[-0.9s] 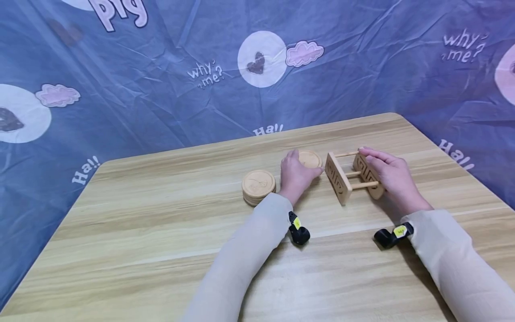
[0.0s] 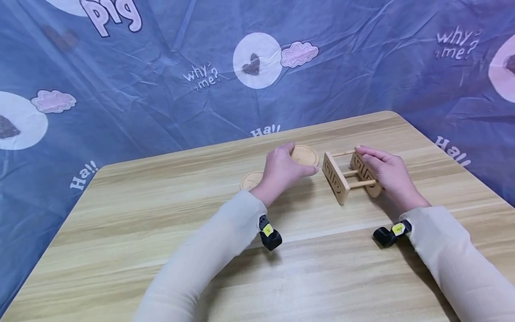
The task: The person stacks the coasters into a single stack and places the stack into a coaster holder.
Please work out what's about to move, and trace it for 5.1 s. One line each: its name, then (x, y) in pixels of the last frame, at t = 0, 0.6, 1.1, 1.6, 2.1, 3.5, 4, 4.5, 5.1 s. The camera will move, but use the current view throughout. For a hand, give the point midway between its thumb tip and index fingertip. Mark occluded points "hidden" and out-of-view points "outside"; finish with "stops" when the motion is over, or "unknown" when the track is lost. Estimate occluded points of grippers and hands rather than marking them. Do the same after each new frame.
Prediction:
round wooden coaster: (303, 157) (280, 170) (262, 175) (258, 179) hidden (255, 181) hidden hidden hidden
left hand: (311, 155) (288, 167) (269, 173) (265, 178) unknown
right hand: (367, 151) (367, 150) (368, 150) (367, 149) (367, 150) (331, 139) (260, 176) (256, 183) (262, 191)

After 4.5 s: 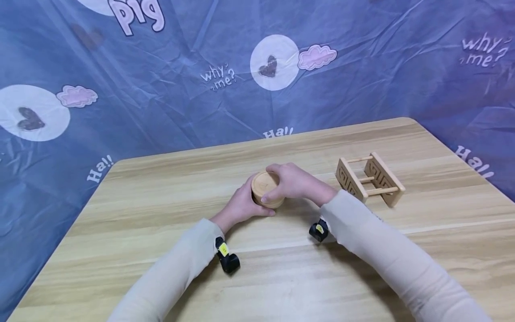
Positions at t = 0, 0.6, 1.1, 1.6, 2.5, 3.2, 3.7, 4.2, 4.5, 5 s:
stack of round wooden coasters: (267, 191) (270, 192) (270, 194) (268, 195) (272, 193) (276, 200) (278, 197) (304, 186) (326, 177) (366, 158)
left hand: (275, 194) (278, 199) (270, 205) (269, 199) (279, 195) (283, 200) (285, 198) (312, 185) (334, 177) (370, 159)
right hand: (269, 184) (275, 193) (275, 194) (278, 193) (285, 192) (292, 201) (296, 201) (323, 188) (343, 179) (380, 161)

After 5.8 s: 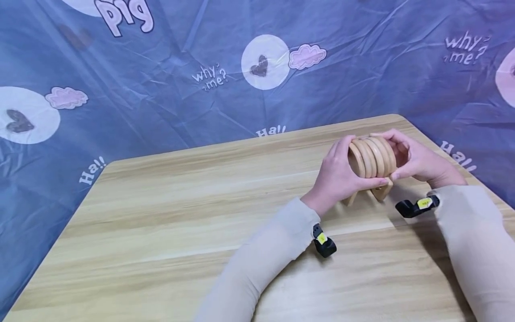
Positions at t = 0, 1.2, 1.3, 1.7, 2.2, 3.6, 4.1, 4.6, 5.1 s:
stack of round wooden coasters: (372, 158) (362, 165) (362, 165) (360, 166) (358, 166) (357, 168) stops
left hand: (379, 159) (372, 166) (371, 167) (370, 171) (369, 172) (369, 172) (370, 173) (371, 174) (367, 169)
right hand: (388, 158) (377, 166) (375, 167) (372, 168) (370, 166) (366, 168) stops

